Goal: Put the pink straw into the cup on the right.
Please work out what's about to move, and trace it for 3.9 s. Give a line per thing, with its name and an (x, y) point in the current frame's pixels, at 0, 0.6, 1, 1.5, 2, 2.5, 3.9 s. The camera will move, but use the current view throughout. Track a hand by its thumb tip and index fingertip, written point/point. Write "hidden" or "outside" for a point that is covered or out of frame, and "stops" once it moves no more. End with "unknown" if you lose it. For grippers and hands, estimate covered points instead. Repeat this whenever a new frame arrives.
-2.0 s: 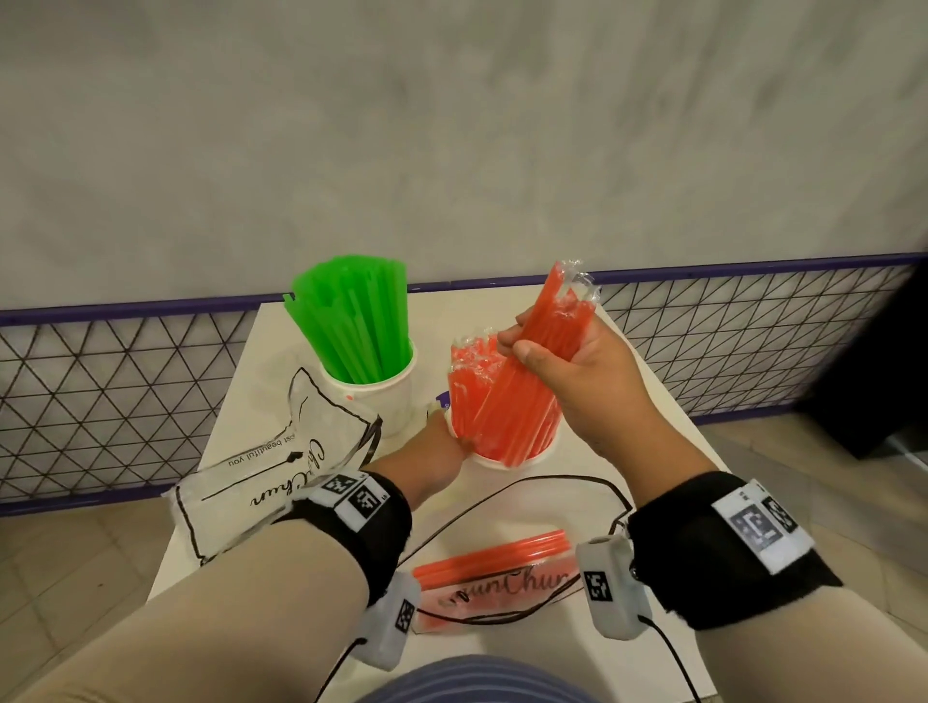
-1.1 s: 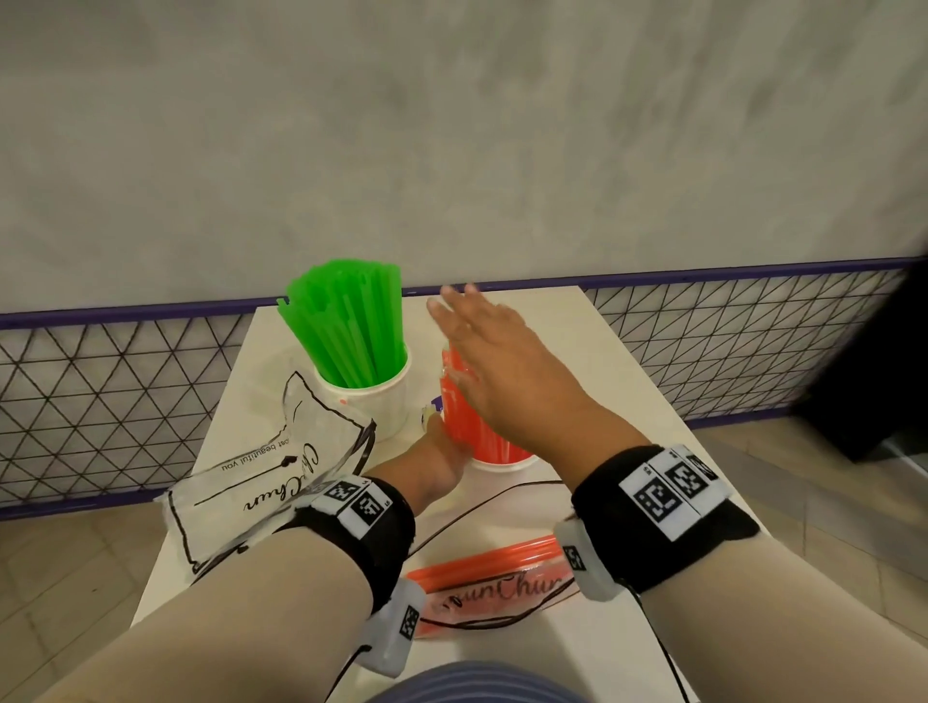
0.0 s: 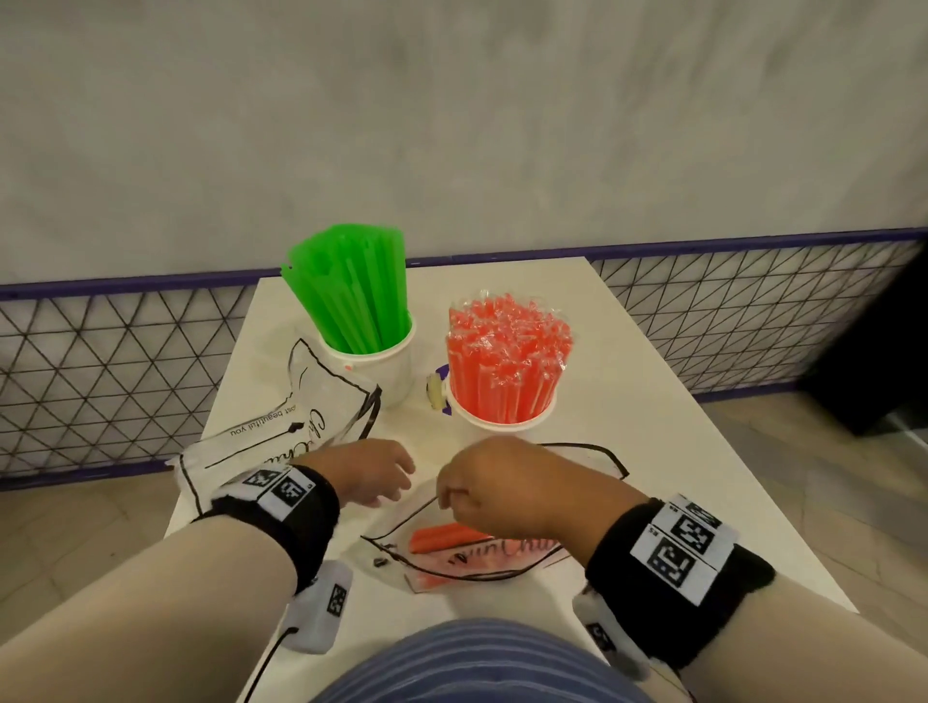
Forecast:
bunch of wrapped pink straws: (464, 541) (473, 565) (464, 545) (521, 534) (534, 442) (532, 327) hidden
clear black-trimmed plastic package: (486, 529) (513, 522) (519, 531) (526, 522) (488, 525) (503, 542) (503, 542)
left hand: (406, 483)/(417, 473) (410, 566)/(409, 541) (401, 509)/(396, 515) (409, 539)/(407, 526) (382, 520)/(394, 482) (476, 403)/(433, 377) (480, 404)/(454, 374)
right hand: (458, 494)/(455, 506) (499, 592)/(457, 504) (496, 557)/(471, 525) (496, 541)/(478, 532) (504, 467)/(494, 458) (496, 345)/(504, 312) (484, 326)/(461, 279)

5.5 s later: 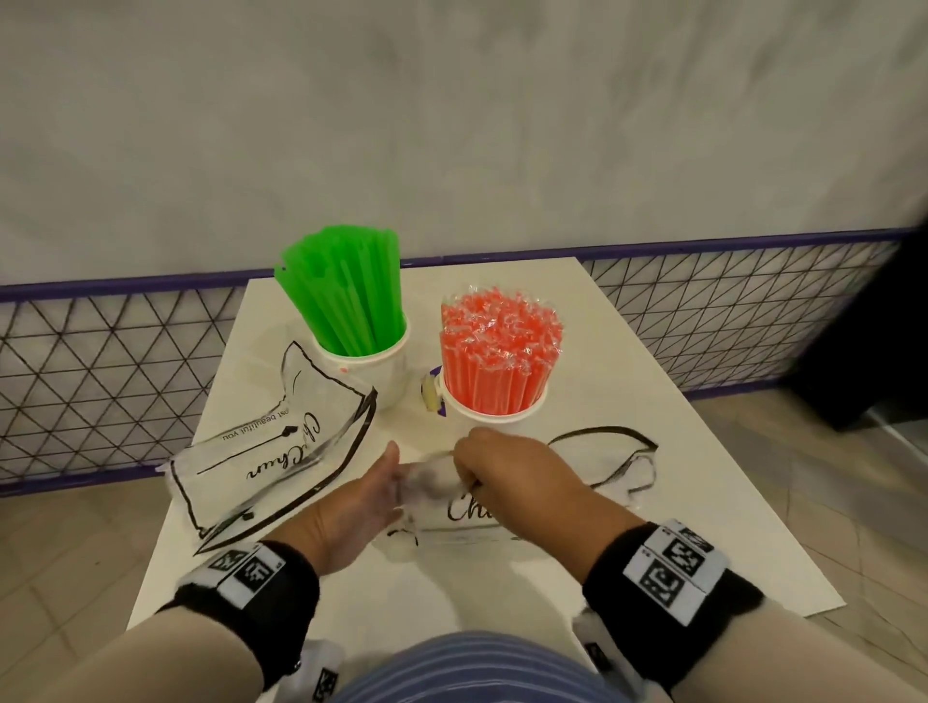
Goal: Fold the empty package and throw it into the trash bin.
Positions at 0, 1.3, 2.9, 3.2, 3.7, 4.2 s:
clear black-trimmed plastic package: (515, 486) (466, 319) hidden hidden hidden hidden
left hand: (401, 439)/(442, 464) (448, 311)/(471, 272) unknown
right hand: (480, 478)/(471, 479) (537, 233)/(541, 279) unknown

